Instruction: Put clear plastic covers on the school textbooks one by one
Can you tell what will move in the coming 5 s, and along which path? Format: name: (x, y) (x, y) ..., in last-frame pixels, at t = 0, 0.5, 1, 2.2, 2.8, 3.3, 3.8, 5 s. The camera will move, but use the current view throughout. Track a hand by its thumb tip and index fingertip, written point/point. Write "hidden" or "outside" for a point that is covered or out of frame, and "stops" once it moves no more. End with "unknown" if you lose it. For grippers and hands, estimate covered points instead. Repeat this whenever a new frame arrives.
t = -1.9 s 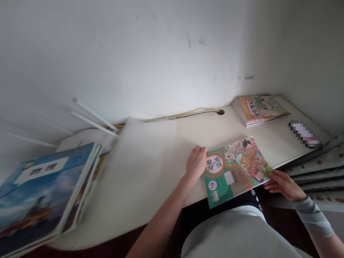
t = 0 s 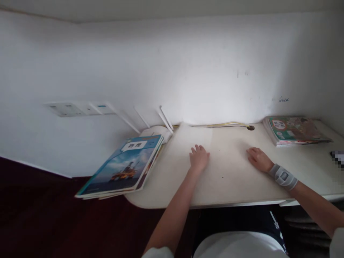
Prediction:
blue physics textbook with oil rig picture: (124, 165) (124, 165) (124, 165) (125, 165) (125, 155) (212, 145) (212, 158) (215, 158)
clear plastic book cover: hidden (183, 160) (244, 149) (239, 159) stops
left hand: (209, 153)/(204, 147) (199, 154)/(202, 157) (236, 154)/(238, 156) (160, 156)/(148, 150) (131, 160)/(127, 163) (193, 146)/(195, 143) (198, 157)/(200, 156) (200, 163)/(196, 160)
right hand: (251, 157)/(247, 152) (249, 158)/(245, 154) (244, 167)/(251, 150) (265, 177)/(266, 167) stops

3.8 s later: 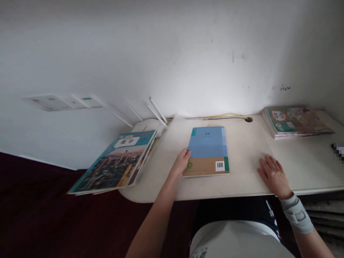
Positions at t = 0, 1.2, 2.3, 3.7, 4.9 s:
blue physics textbook with oil rig picture: (207, 151) (209, 151) (217, 149) (222, 152) (227, 150)
left hand: (191, 151)/(194, 150) (194, 157)/(190, 154) (245, 163)/(249, 160) (254, 168)/(258, 163) (248, 165)/(252, 160)

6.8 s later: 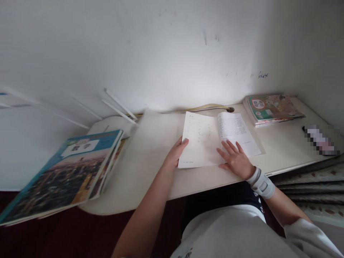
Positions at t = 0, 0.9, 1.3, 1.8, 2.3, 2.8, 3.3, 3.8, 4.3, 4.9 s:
blue physics textbook with oil rig picture: (218, 140) (217, 141) (218, 143) (219, 143) (219, 140) (221, 140) (229, 136) (238, 141) stops
left hand: (190, 140)/(191, 136) (187, 143)/(188, 134) (187, 142)/(186, 135) (188, 143)/(187, 136) (188, 143)/(188, 135) (192, 145)/(191, 138) (222, 122)/(225, 123) (221, 157)/(216, 145) (221, 161)/(216, 148) (221, 161)/(216, 148)
right hand: (220, 166)/(217, 150) (219, 125)/(217, 122) (218, 113)/(222, 116) (222, 114)/(225, 114) (224, 153)/(223, 142) (227, 149)/(227, 140) (250, 125)/(236, 124) (251, 139)/(248, 136) (254, 141)/(253, 139) (253, 142)/(252, 141)

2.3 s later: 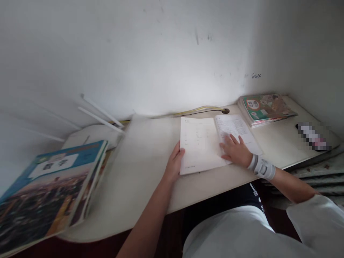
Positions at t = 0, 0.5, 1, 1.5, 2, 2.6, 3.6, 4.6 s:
blue physics textbook with oil rig picture: (217, 143) (219, 143) (228, 139) (235, 142) (235, 145) (236, 144) (233, 145) (224, 146)
clear plastic book cover: (221, 143) (221, 143) (221, 143) (221, 143) (221, 143) (221, 143) (216, 151) (214, 153)
left hand: (185, 149)/(183, 140) (189, 150)/(187, 143) (222, 127)/(224, 127) (220, 160)/(214, 148) (220, 165)/(214, 152) (220, 165)/(214, 152) (199, 167)/(189, 154) (188, 168)/(184, 155)
right hand: (223, 156)/(221, 145) (226, 151)/(224, 142) (249, 127)/(234, 126) (249, 140)/(246, 137) (251, 141)/(250, 139) (251, 143)/(250, 141) (211, 160)/(208, 147) (197, 165)/(193, 155)

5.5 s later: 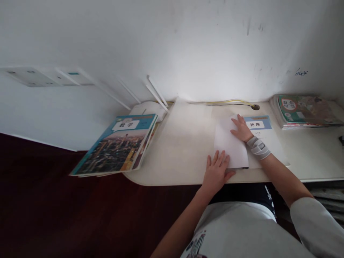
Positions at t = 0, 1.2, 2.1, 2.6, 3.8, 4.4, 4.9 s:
blue physics textbook with oil rig picture: (247, 142) (245, 142) (243, 143) (243, 143) (262, 144) (267, 152) (269, 153)
clear plastic book cover: (245, 142) (245, 142) (244, 143) (245, 143) (259, 134) (270, 148) (272, 149)
left hand: (232, 171)/(228, 158) (237, 165)/(241, 156) (238, 167)/(241, 158) (232, 164)/(230, 152) unknown
right hand: (232, 131)/(231, 120) (233, 129)/(233, 118) (230, 132)/(230, 120) (228, 130)/(228, 121) (255, 160)/(260, 144) (310, 151)/(294, 144) (273, 136)/(259, 134)

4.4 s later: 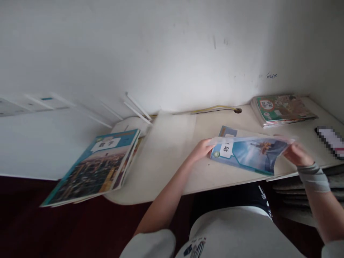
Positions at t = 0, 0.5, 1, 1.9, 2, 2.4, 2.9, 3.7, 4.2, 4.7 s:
blue physics textbook with oil rig picture: (249, 153) (247, 154) (245, 152) (248, 152) (249, 151) (248, 148) (245, 150) (242, 147) (242, 149) (240, 151)
clear plastic book cover: (251, 148) (248, 149) (245, 148) (247, 149) (248, 148) (248, 146) (246, 148) (244, 144) (242, 148) (241, 150)
left hand: (217, 144)/(216, 143) (219, 134)/(221, 136) (219, 139)/(221, 136) (224, 147)/(224, 144) (225, 148)/(225, 145) (224, 149)/(224, 146) (224, 152)/(222, 144) (273, 194)/(276, 176) (218, 130)/(217, 133) (216, 129)/(218, 131)
right hand: (285, 146)/(272, 141) (244, 137)/(234, 137) (243, 138)/(228, 134) (226, 130)/(228, 134) (227, 128)/(230, 132) (252, 135)/(258, 135) unknown

